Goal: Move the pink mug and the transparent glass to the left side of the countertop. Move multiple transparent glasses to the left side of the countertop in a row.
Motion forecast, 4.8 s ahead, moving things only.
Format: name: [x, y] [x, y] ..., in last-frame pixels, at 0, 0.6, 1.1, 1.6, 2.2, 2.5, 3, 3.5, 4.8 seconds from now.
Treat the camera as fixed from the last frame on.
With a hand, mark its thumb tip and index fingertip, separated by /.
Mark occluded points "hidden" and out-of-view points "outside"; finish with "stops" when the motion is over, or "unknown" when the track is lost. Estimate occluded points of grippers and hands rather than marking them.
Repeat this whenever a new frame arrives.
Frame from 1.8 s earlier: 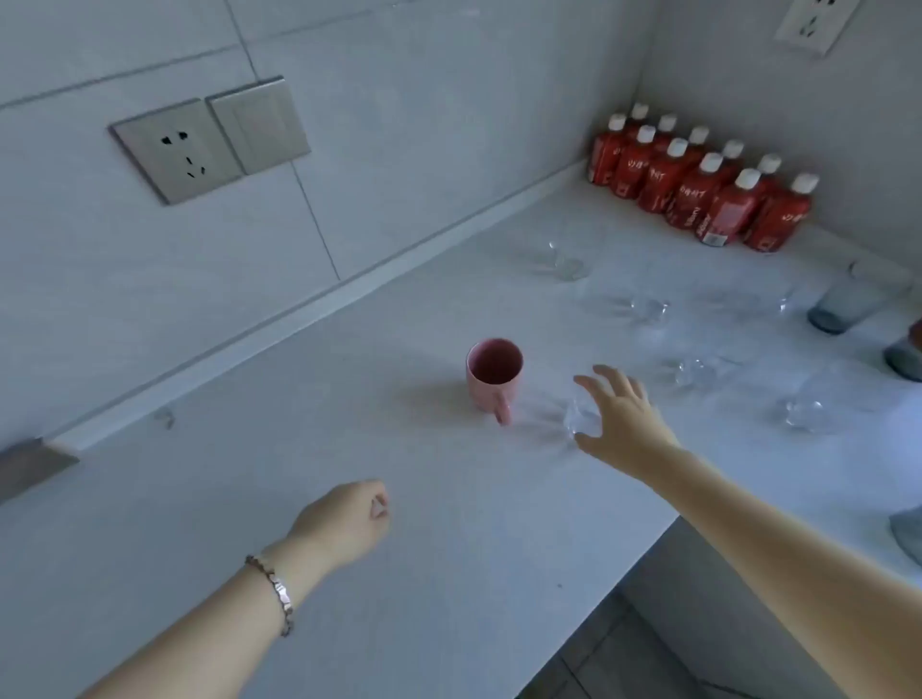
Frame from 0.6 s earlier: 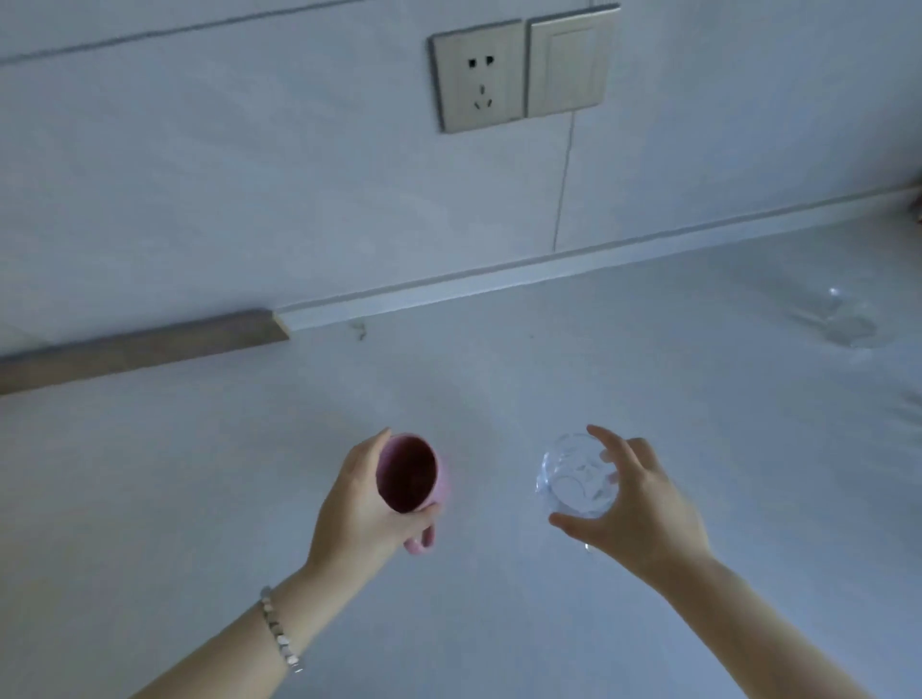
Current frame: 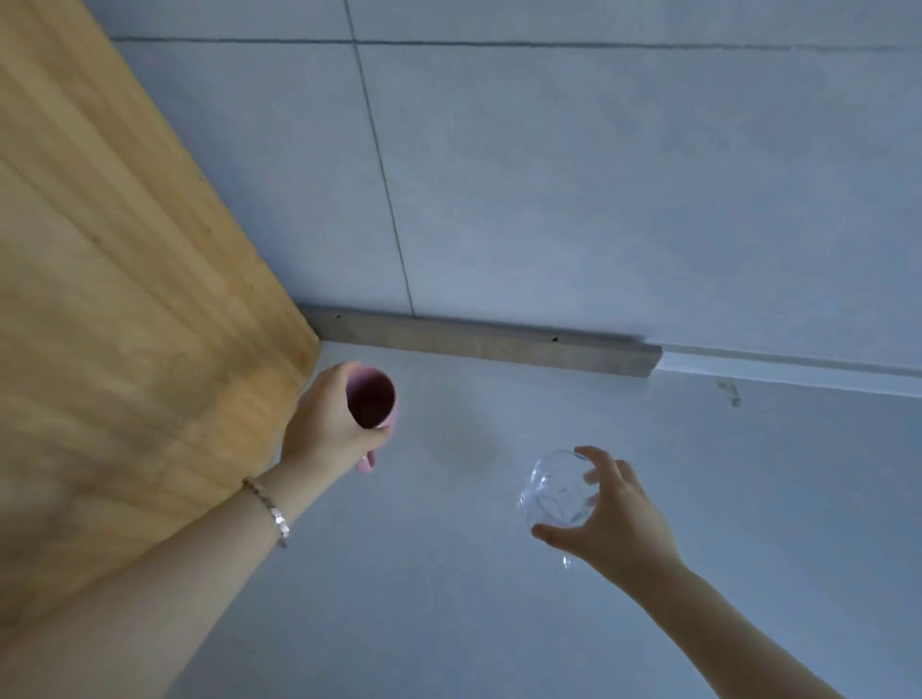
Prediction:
pink mug: [370, 405] [333, 343] [333, 343] hidden hidden hidden hidden hidden [327, 351]
clear glass mug: [559, 491] [398, 356] [390, 353] stops
clear glass mug: outside outside outside outside outside outside outside outside [464, 554]
clear glass mug: outside outside outside outside outside outside outside outside [731, 631]
left hand: [389, 434]/[374, 383] [336, 371]/[335, 319] [337, 377]/[326, 321] [701, 527]/[687, 506] outside outside outside outside [520, 634]/[459, 536]
right hand: [530, 532]/[570, 447] [370, 372]/[418, 338] [426, 430]/[442, 400] [903, 669]/[880, 625] outside outside outside outside outside/[716, 556]

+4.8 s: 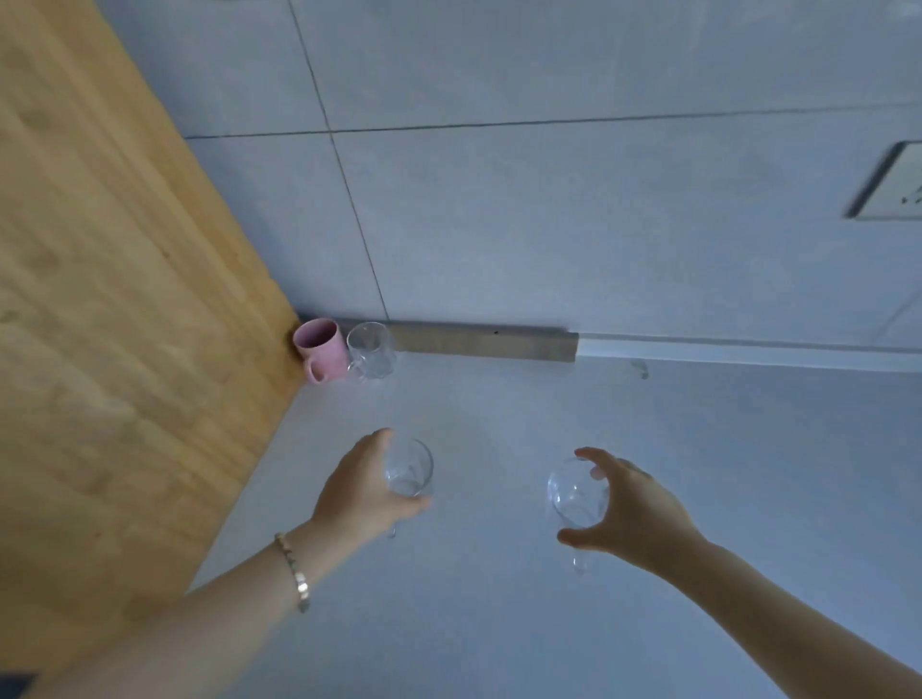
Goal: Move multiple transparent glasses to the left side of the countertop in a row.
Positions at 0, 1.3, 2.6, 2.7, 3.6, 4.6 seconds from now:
clear glass mug: [406, 468] [428, 349] hidden hidden hidden hidden
clear glass mug: [578, 493] [468, 351] hidden hidden hidden hidden
left hand: [434, 502]/[398, 447] [438, 356]/[414, 315] outside outside outside outside
right hand: [553, 535]/[570, 446] [449, 363]/[488, 322] outside outside outside outside

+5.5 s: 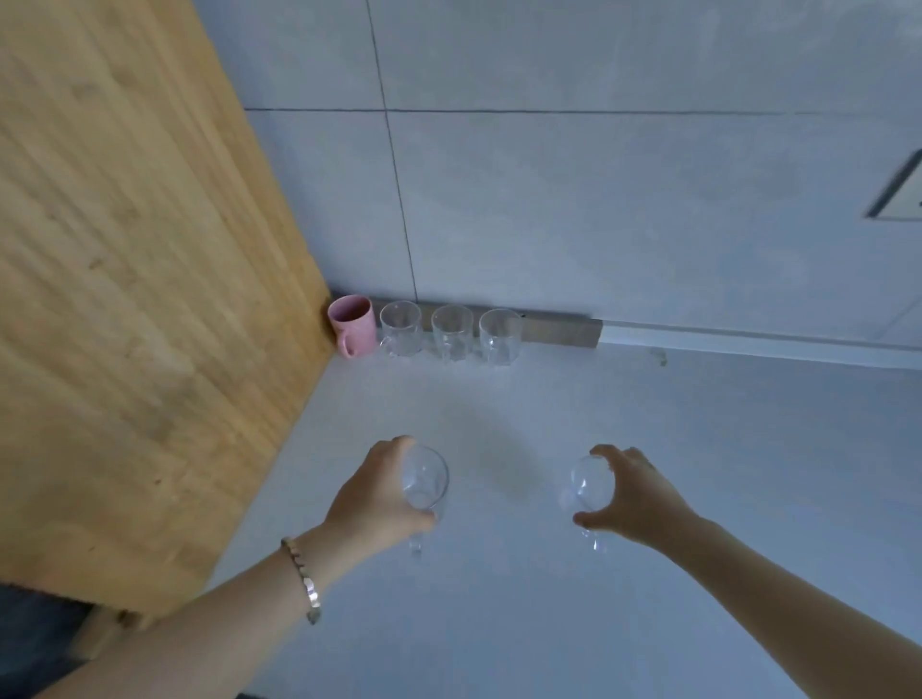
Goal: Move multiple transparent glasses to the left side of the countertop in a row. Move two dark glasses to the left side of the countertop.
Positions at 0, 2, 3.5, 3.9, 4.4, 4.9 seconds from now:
clear glass mug: [422, 480] [322, 373] stops
clear glass mug: [589, 487] [548, 343] stops
left hand: [435, 518]/[420, 447] [367, 380]/[361, 337] outside outside unknown
right hand: [572, 524]/[586, 455] [491, 451]/[501, 438] unknown

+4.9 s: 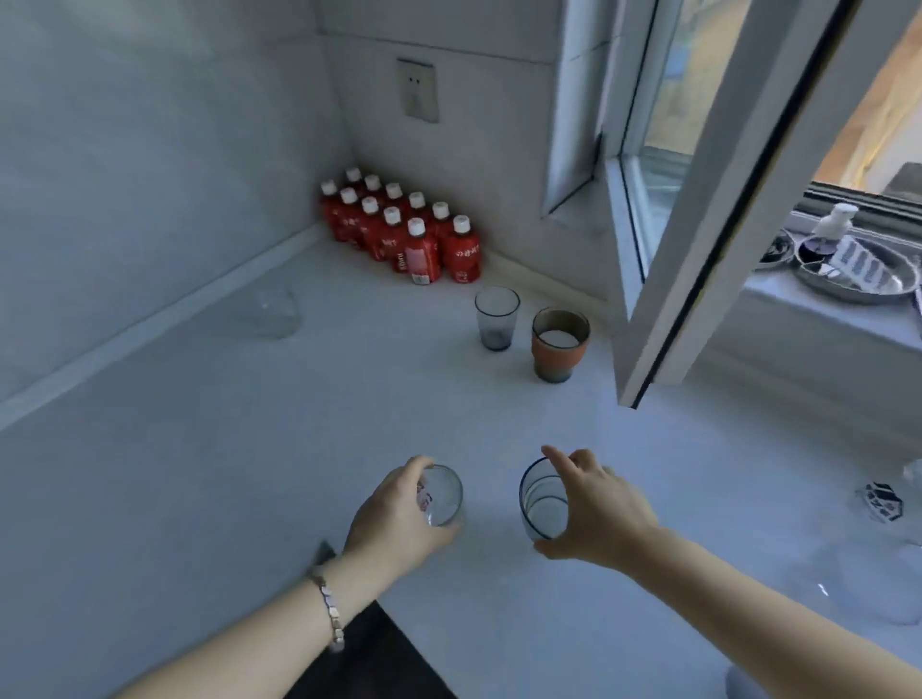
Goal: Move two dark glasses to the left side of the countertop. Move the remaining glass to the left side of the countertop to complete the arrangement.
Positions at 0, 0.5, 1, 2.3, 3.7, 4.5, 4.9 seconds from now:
clear glass with red print: [438, 494] outside outside outside hidden hidden hidden
wide smoky gray tumbler: [546, 502] outside outside outside hidden hidden hidden
left hand: [465, 519]/[441, 466] outside outside outside outside [177, 391]/[183, 374] [281, 313]/[252, 273]
right hand: [527, 541]/[538, 436] outside outside outside outside/[27, 606] [329, 392]/[346, 382] [378, 339]/[385, 335]

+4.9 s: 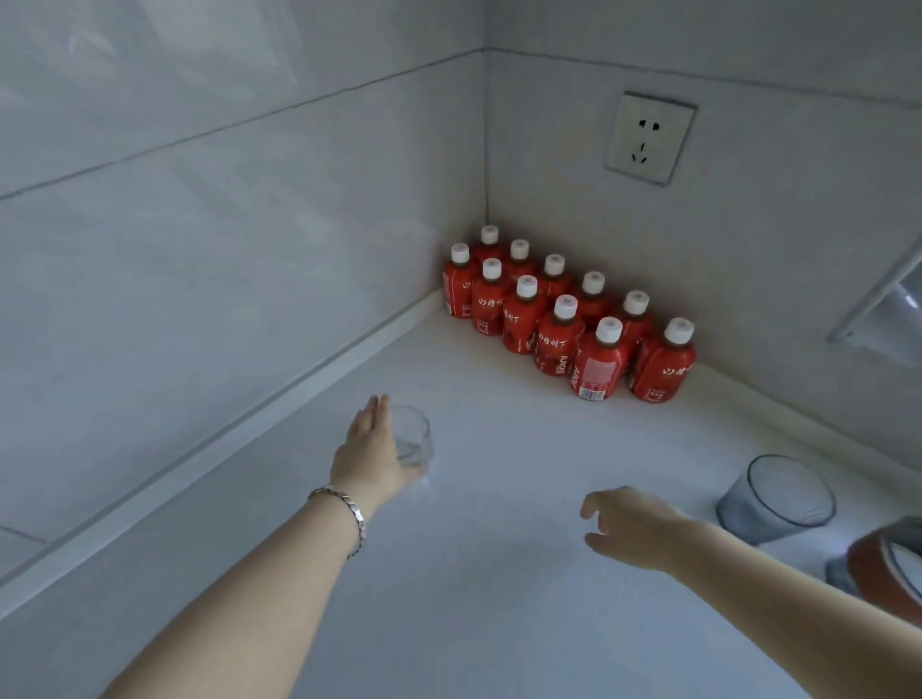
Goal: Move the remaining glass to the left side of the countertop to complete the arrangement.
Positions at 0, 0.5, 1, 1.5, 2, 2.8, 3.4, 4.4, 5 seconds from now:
clear glass mug: [408, 437] [470, 461] [542, 517] outside hidden hidden hidden hidden hidden
ribbed gray glass: [774, 500] [774, 500] [740, 503] outside outside outside outside outside outside
left hand: [427, 466]/[380, 393] [508, 490]/[466, 420] [584, 558]/[540, 457] outside unknown
right hand: [584, 528]/[579, 506] [644, 478]/[633, 456] [734, 522]/[737, 449] outside/[302, 697] unknown

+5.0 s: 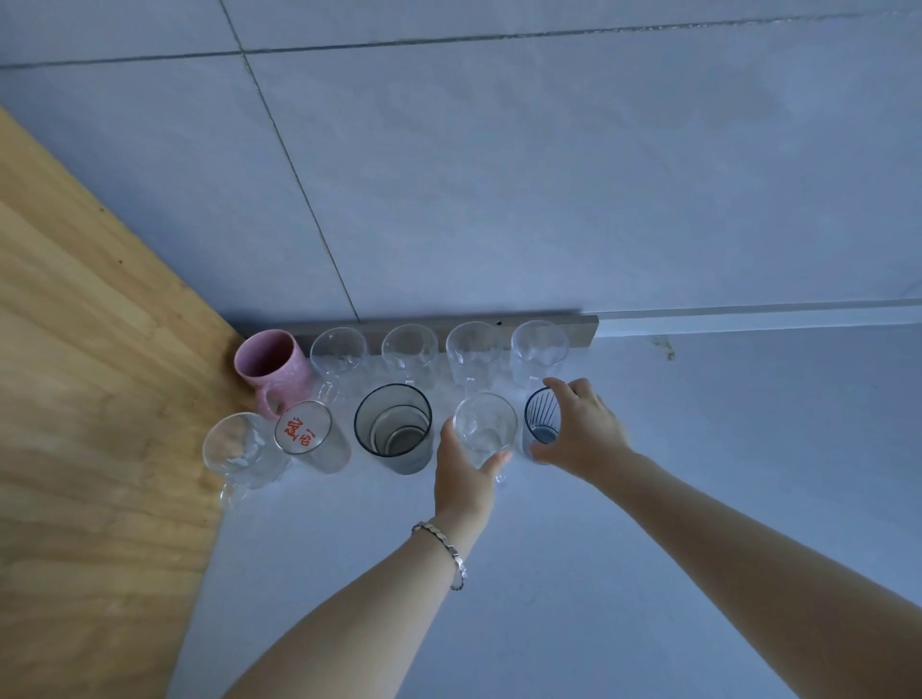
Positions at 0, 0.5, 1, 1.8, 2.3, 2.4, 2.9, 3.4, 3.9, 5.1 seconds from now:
dark glass with orange band: outside outside outside outside outside outside outside hidden outside [234, 579]
left hand: [510, 449]/[467, 415] [530, 550]/[524, 550] outside outside outside outside unknown
right hand: [530, 441]/[545, 373] [627, 542]/[633, 507] outside unknown

